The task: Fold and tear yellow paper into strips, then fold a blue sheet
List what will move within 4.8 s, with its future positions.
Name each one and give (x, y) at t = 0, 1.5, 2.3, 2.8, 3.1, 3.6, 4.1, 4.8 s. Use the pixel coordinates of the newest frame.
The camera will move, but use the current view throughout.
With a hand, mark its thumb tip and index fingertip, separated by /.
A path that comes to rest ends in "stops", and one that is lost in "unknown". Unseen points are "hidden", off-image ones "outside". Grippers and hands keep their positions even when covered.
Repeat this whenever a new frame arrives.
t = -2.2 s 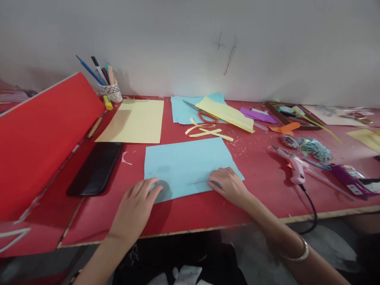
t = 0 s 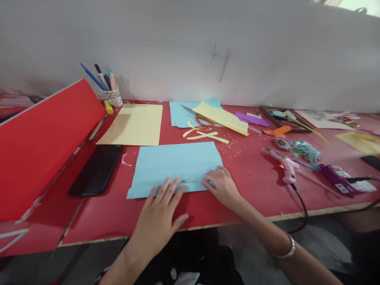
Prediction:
left hand: (185, 214)/(185, 186) (157, 227)/(157, 196) (156, 227)/(154, 198) (154, 226)/(154, 198) (163, 194)/(169, 185) (166, 188)/(164, 193) (171, 184)/(170, 190) (171, 183)/(167, 191)
right hand: (203, 179)/(207, 186) (218, 177)/(218, 184) unknown

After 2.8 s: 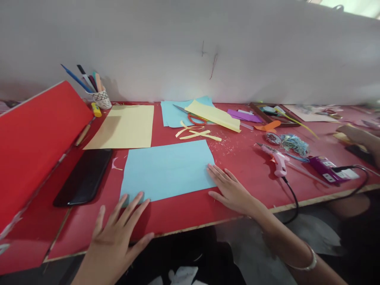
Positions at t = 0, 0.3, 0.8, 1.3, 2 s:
left hand: (150, 229)/(149, 201) (157, 196)/(164, 187) (161, 190)/(160, 195) (165, 186)/(166, 192) (165, 185)/(162, 193)
right hand: (209, 192)/(206, 170) (205, 187)/(201, 172) (184, 185)/(185, 188) (171, 186)/(172, 187) (209, 174)/(209, 181)

